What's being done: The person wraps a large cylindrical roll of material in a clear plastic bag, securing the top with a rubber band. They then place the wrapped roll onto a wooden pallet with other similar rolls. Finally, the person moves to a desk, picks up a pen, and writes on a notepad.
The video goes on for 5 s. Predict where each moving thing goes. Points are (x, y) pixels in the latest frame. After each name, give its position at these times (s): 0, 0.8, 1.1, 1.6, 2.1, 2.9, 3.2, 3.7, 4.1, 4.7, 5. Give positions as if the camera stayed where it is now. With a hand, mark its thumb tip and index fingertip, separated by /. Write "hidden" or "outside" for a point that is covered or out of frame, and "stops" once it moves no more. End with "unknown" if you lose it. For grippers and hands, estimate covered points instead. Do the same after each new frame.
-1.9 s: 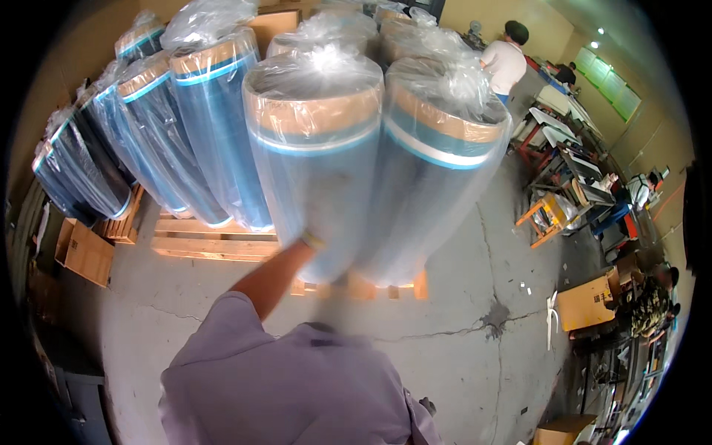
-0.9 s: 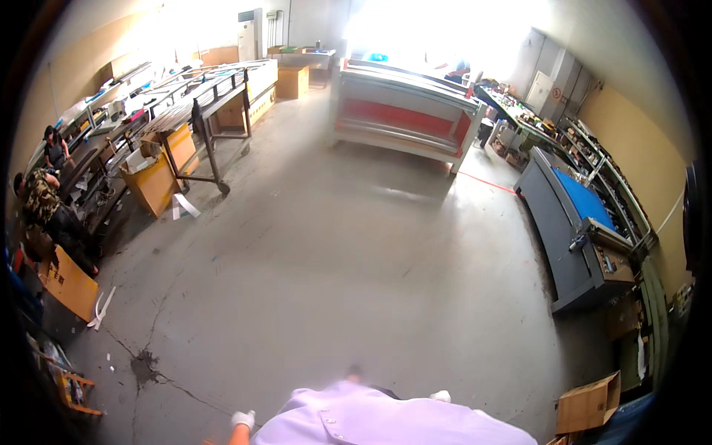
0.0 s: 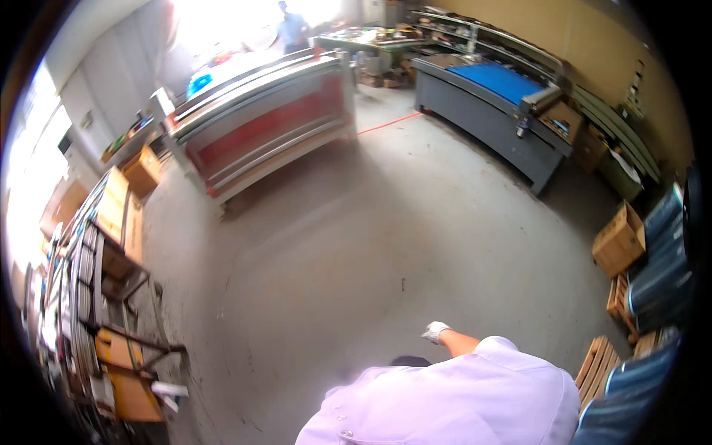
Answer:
left hand: (303, 415)/(305, 424) (212, 308)/(214, 314) (207, 327)/(208, 334) (153, 215)/(151, 223) (134, 227)/(133, 234) (137, 174)/(137, 178) (131, 184)/(130, 188) (149, 145)/(148, 148) (172, 127)/(170, 129) (182, 112)/(181, 114) (181, 103)/(181, 104)
right hand: (419, 335)/(427, 336) (319, 242)/(326, 243) (243, 194)/(250, 196) (246, 202)/(250, 203) (210, 196)/(214, 198) (176, 186)/(179, 189) (168, 153)/(170, 154) (161, 165)/(164, 167) (169, 165)/(170, 167) (175, 139)/(176, 141) (182, 123)/(182, 123)

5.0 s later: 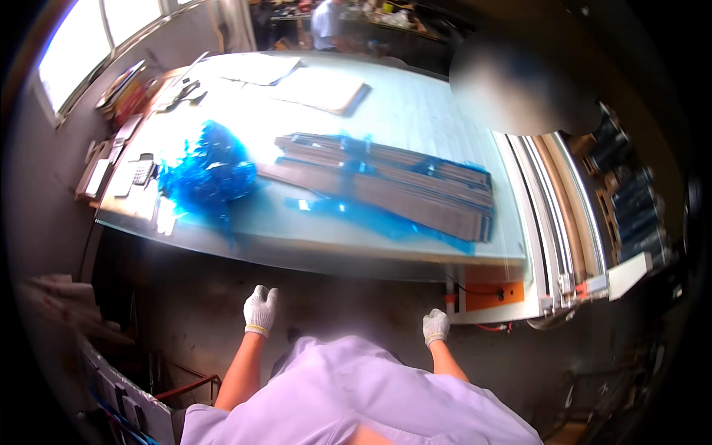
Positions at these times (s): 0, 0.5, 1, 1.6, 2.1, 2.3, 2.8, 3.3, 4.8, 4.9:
left hand: (276, 290)/(268, 294) (213, 272)/(204, 261) (196, 223)/(170, 205) (194, 204)/(173, 173) (213, 199)/(203, 177) (215, 208)/(207, 187) (217, 215)/(206, 196) (220, 215)/(207, 196) (168, 227)/(155, 215) (170, 223)/(158, 213)
right hand: (426, 317)/(429, 319) (349, 276)/(357, 280) (312, 237)/(322, 240) (238, 226)/(247, 185) (254, 188)/(245, 187) (262, 195)/(251, 200) (249, 218)/(252, 193) (322, 258)/(340, 248) (334, 250)/(347, 245) (334, 250)/(347, 245)

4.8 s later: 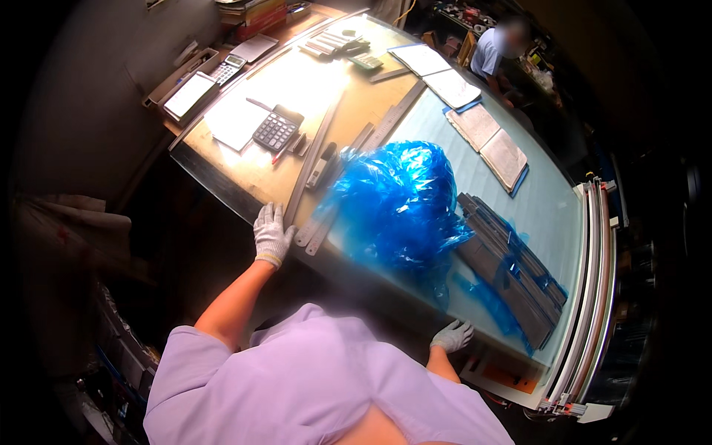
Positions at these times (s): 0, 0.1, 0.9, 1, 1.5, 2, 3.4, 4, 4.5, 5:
crumpled blue plastic film bundle: (398, 209) (398, 209) (398, 209) (398, 209) (398, 209) (404, 205) (484, 281) (490, 292) stops
long narrow metal straightedge: (314, 152) (314, 152) (309, 159) (314, 153) (326, 140) (318, 152) stops
left hand: (291, 227)/(277, 204) (294, 222)/(280, 201) (274, 226)/(265, 208) (277, 218)/(270, 201) (300, 191)/(289, 167) (385, 200)/(386, 163) (461, 257)/(462, 241) (365, 193)/(366, 173) (360, 199)/(363, 174) (361, 200)/(362, 177)
right hand: (457, 322)/(469, 321) (457, 322)/(468, 321) (456, 323)/(467, 322) (456, 322)/(467, 321) (454, 322)/(466, 321) (454, 322)/(466, 322) (497, 328)/(498, 326) (525, 195)/(529, 193) (457, 131)/(462, 130) (444, 125)/(452, 115)

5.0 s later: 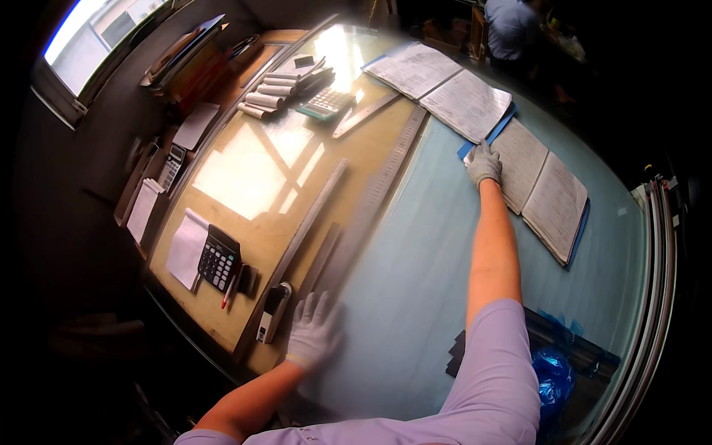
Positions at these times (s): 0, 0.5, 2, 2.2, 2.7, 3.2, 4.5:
open blue-covered notebook with white pages: (442, 86) (432, 117) (388, 205) stops
left hand: (341, 334)/(339, 303) (341, 330)/(339, 300) (357, 320)/(349, 292) stops
right hand: (469, 165)/(479, 146) (418, 192)/(414, 182) (391, 398)/(407, 386) (398, 416)/(415, 405) stops

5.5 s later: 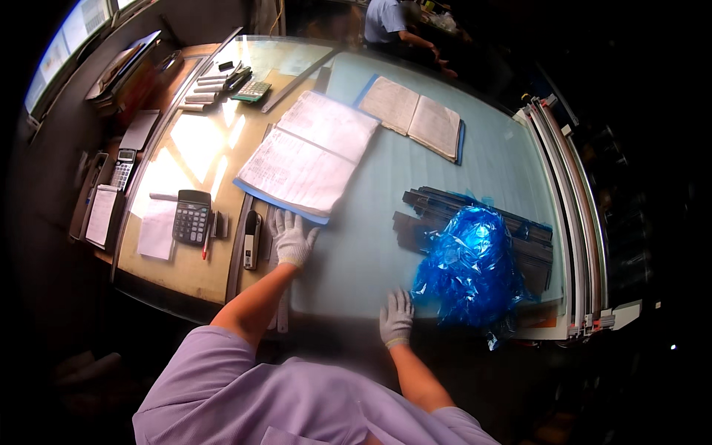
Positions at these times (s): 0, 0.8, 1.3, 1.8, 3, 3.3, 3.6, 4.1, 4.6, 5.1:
open blue-covered notebook with white pages: (313, 147) (313, 145) (314, 146) (314, 148) (316, 157) (288, 140) (242, 150) (238, 151) (226, 149) (226, 149)
left hand: (316, 227)/(296, 211) (322, 208)/(319, 214) (322, 207)/(320, 215) (323, 208)/(319, 215) (323, 196)/(318, 199) (249, 163)/(251, 154) (187, 166)/(188, 159) (189, 157)/(186, 149) (255, 175)/(256, 169) (269, 189)/(271, 176)
right hand: (383, 309)/(392, 293) (382, 310)/(391, 293) (382, 311)/(391, 295) (383, 311)/(392, 294) (384, 306)/(393, 292) (391, 304)/(401, 293) (367, 316)/(383, 307) stops

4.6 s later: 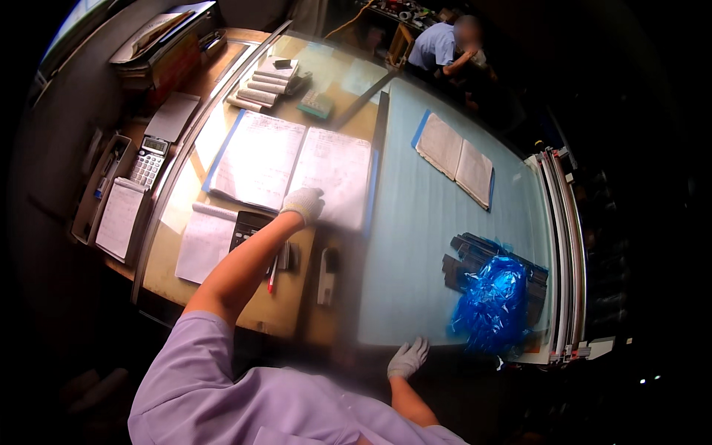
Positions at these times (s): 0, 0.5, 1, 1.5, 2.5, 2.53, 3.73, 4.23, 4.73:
left hand: (322, 202)/(320, 194) (335, 219)/(337, 205) (335, 220)/(335, 205) (346, 226)/(344, 212) (348, 227)/(346, 218) (347, 227)/(345, 218) (296, 343)/(308, 324) (255, 351)/(270, 330) (256, 343)/(272, 327)

